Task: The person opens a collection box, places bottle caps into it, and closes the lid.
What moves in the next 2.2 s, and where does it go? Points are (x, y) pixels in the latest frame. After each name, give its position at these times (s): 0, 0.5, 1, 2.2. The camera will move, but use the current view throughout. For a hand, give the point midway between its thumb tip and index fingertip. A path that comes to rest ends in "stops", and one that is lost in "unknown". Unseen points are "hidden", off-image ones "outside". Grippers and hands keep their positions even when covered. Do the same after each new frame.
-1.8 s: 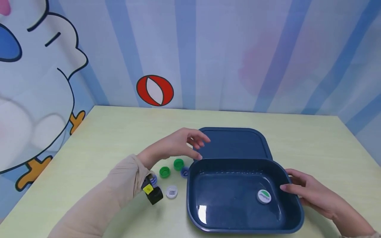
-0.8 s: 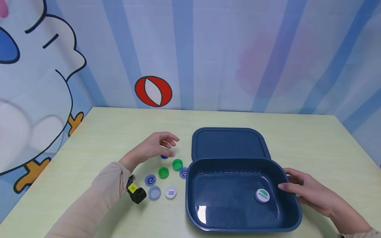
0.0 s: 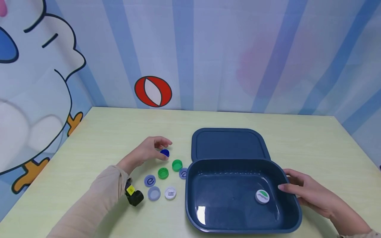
dark blue bottle cap: (164, 153) (164, 153) (165, 153) (172, 150)

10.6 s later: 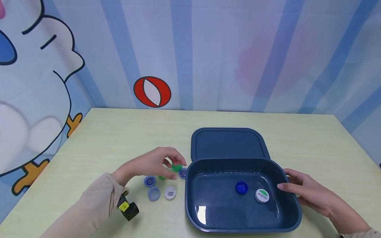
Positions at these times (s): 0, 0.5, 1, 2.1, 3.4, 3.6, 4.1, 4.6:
green bottle cap: (162, 177) (162, 177) (162, 177) (163, 173) (166, 170) (167, 171) (169, 170) (173, 173)
left hand: (182, 167) (174, 167) (170, 168) (168, 170) (170, 169) (171, 169) (173, 168) (176, 170)

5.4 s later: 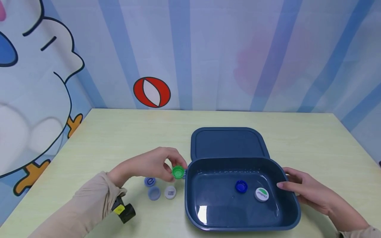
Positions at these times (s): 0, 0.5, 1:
green bottle cap: (178, 172) (184, 175) (190, 176)
left hand: (181, 170) (186, 173) (192, 174)

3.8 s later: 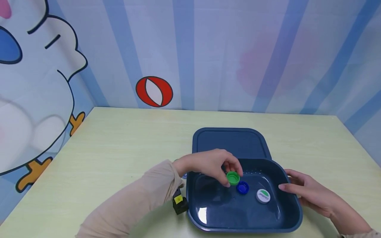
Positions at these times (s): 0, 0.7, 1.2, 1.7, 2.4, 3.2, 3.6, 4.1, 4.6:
green bottle cap: (233, 178) (240, 181) (244, 183) (246, 191) (250, 201) stops
left hand: (232, 176) (239, 179) (241, 181) (243, 188) (247, 197) (248, 198) (250, 197) (249, 192) (241, 185)

